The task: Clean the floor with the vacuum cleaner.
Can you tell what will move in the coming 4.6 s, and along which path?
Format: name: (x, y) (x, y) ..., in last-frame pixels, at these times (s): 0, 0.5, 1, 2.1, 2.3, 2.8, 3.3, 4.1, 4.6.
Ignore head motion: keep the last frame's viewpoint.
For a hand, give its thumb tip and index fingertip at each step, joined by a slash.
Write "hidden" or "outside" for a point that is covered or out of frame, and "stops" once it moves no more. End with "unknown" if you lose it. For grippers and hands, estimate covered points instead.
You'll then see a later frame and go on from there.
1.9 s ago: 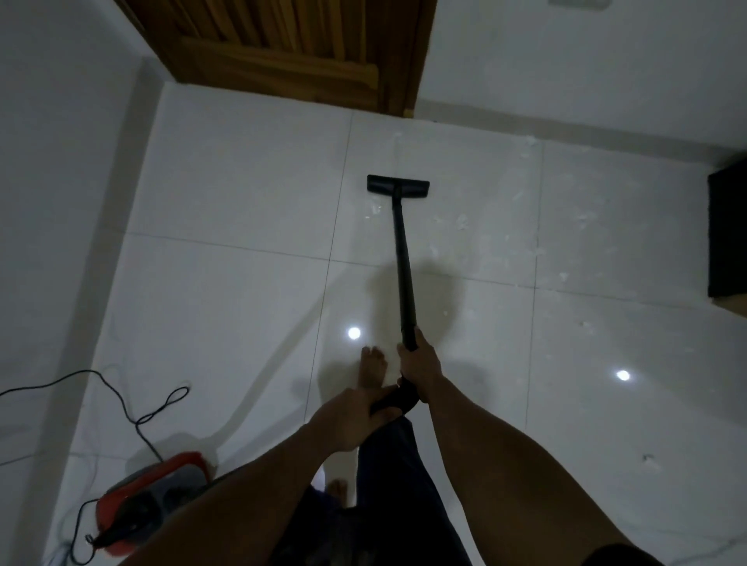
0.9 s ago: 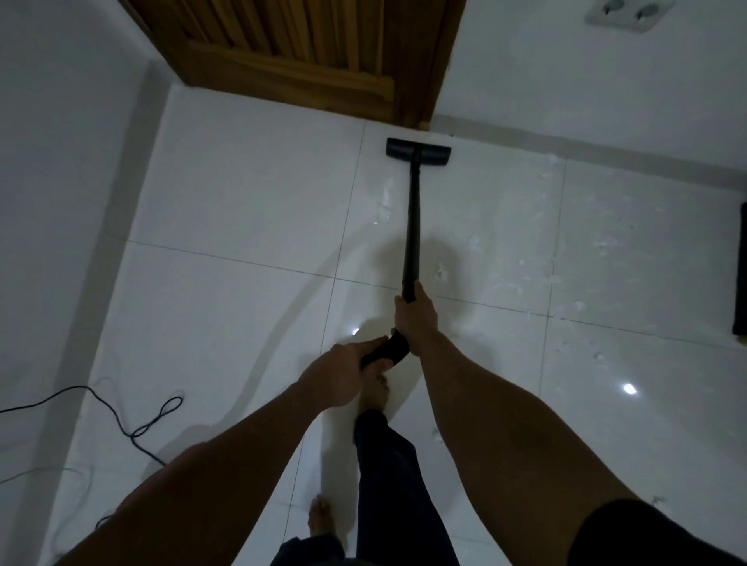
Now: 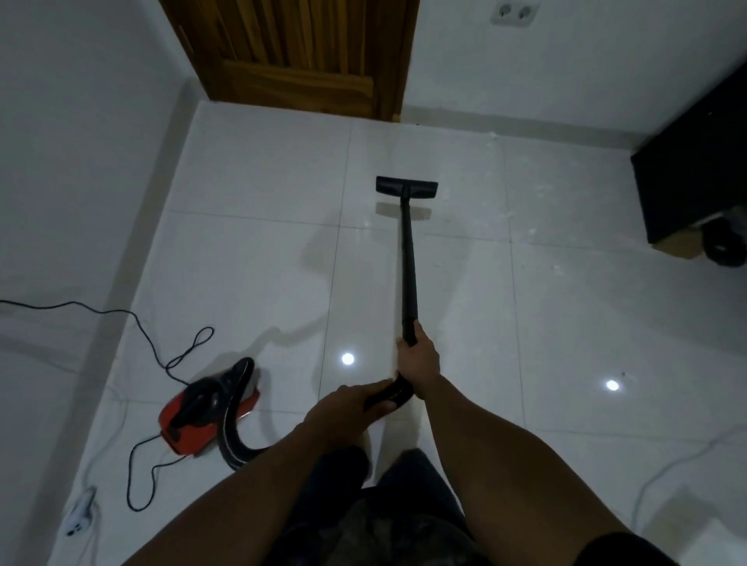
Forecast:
black vacuum wand with floor nozzle and hose: (409, 266) (449, 452) outside outside outside (525, 464) (520, 351) (487, 192) (455, 126)
red and black vacuum canister: (208, 408) (209, 559) outside outside outside (332, 549) (339, 464) (358, 314) (329, 235)
left hand: (391, 401)/(395, 380) outside outside outside outside outside (563, 480)/(550, 458) (519, 263)/(507, 260) (458, 189)/(450, 190)
right hand: (401, 337)/(417, 319) (440, 525)/(457, 489) outside outside outside (524, 541)/(531, 509) (518, 416)/(520, 396) (490, 247)/(493, 240) (452, 178)/(460, 174)

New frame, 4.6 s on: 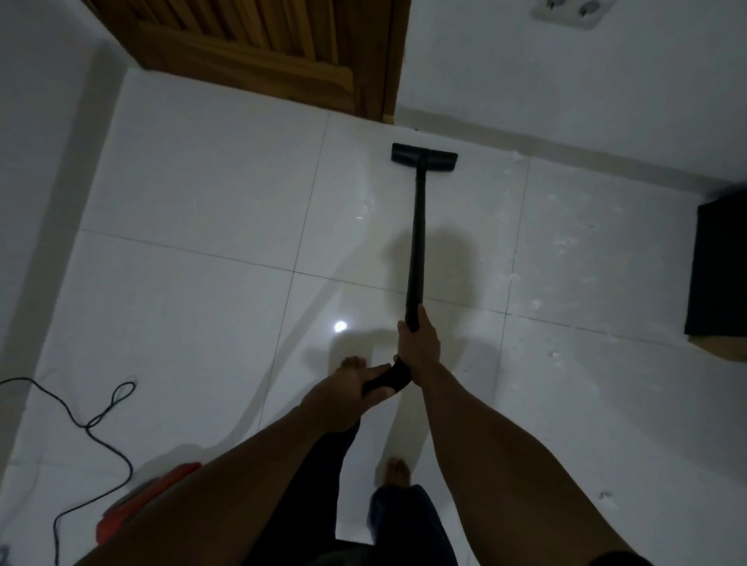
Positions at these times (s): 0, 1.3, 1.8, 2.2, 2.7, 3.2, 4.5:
black vacuum wand with floor nozzle and hose: (418, 243) (439, 291) (477, 506) outside outside outside outside
red and black vacuum canister: (146, 502) outside outside outside outside outside outside
left hand: (389, 385)/(386, 359) (402, 458)/(397, 415) outside outside outside outside outside
right hand: (403, 321)/(420, 304) (418, 372)/(437, 347) outside/(466, 539) outside outside outside outside

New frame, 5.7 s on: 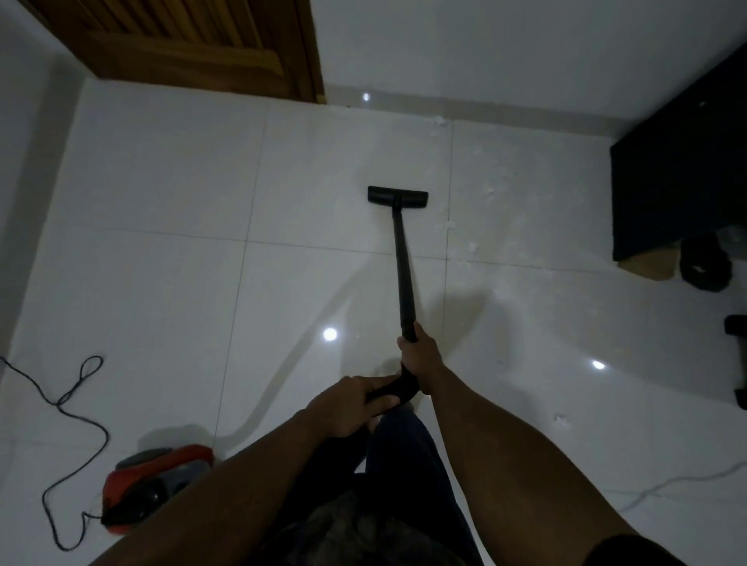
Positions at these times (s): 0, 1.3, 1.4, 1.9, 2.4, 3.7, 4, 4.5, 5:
black vacuum wand with floor nozzle and hose: (404, 268) (389, 115) (390, 123) (406, 252) (468, 444) outside outside outside (540, 560)
red and black vacuum canister: (155, 485) (190, 295) (199, 308) (150, 486) outside outside outside outside outside
left hand: (396, 394)/(401, 375) (376, 219)/(377, 216) (374, 236)/(375, 235) (370, 417)/(380, 387) outside outside outside outside outside
right hand: (395, 338)/(405, 324) (386, 185)/(400, 177) (386, 197)/(401, 187) (390, 339)/(411, 319) (446, 540)/(463, 502) outside outside outside outside

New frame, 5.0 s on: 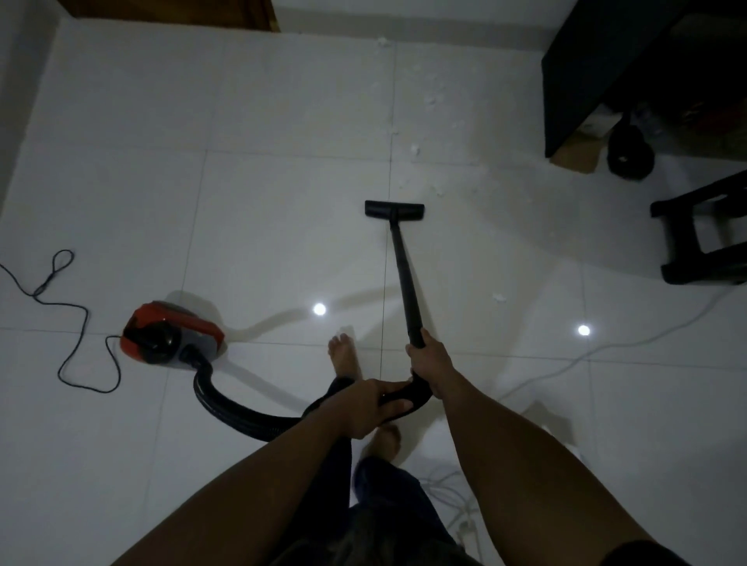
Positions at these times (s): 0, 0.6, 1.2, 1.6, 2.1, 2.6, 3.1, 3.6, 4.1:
black vacuum wand with floor nozzle and hose: (406, 278) (386, 141) (376, 25) outside outside (377, 33) (411, 143) (458, 318) (441, 450)
red and black vacuum canister: (172, 335) (168, 240) (194, 125) (217, 70) (209, 82) (174, 182) (176, 264) (213, 366) (199, 435)
left hand: (406, 403)/(404, 380) (377, 218)/(382, 221) (374, 80)/(377, 90) (370, 34)/(371, 40) (368, 44)/(370, 51) (362, 131)/(366, 137) (389, 272)/(392, 257) (447, 480)/(444, 443) outside
right hand: (405, 346)/(417, 326) (382, 210)/(397, 203) (378, 92)/(391, 90) (376, 45)/(389, 45) (374, 48)/(387, 48) (374, 107)/(391, 102) (400, 227)/(418, 213) (446, 395)/(461, 370) (424, 511)/(440, 488)

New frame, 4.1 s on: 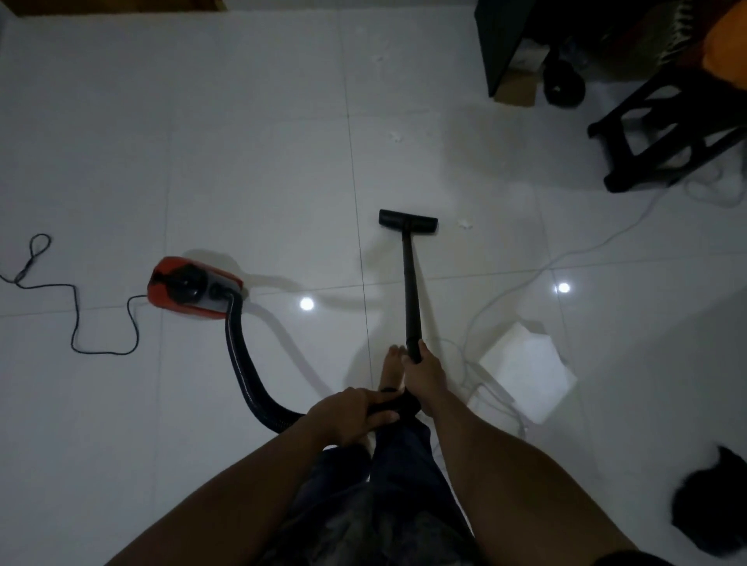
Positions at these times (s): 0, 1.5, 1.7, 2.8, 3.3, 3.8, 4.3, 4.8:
black vacuum wand with floor nozzle and hose: (411, 289) (428, 133) (417, 95) outside outside outside outside (440, 84)
red and black vacuum canister: (196, 288) (240, 189) (235, 163) outside outside (249, 8) (233, 84) (253, 168)
left hand: (400, 414)/(402, 395) (446, 203)/(438, 201) (430, 155)/(415, 157) outside outside outside (394, 46)/(397, 48) (430, 204)/(428, 192)
right hand: (406, 349)/(419, 338) (431, 196)/(437, 187) (422, 156)/(428, 149) outside outside outside (398, 29)/(411, 22) (434, 159)/(447, 148)

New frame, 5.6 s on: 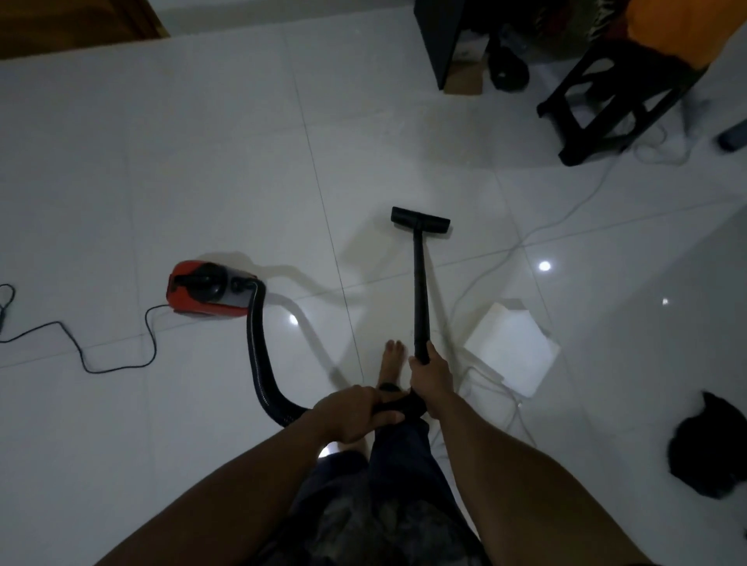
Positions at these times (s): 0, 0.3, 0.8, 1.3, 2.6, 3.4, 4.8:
black vacuum wand with floor nozzle and hose: (421, 289) (418, 328) (429, 308) (458, 216) (406, 14) outside outside
red and black vacuum canister: (212, 289) (214, 311) (225, 305) (271, 236) (260, 94) outside (274, 91)
left hand: (402, 413)/(406, 393) (401, 453)/(405, 428) (414, 419)/(416, 401) (479, 311)/(470, 315) (424, 59)/(421, 70) outside (431, 64)/(430, 69)
right hand: (411, 347)/(423, 338) (409, 383)/(421, 371) (418, 361)/(428, 348) (461, 280)/(470, 265) (414, 67)/(421, 67) outside (424, 62)/(432, 57)

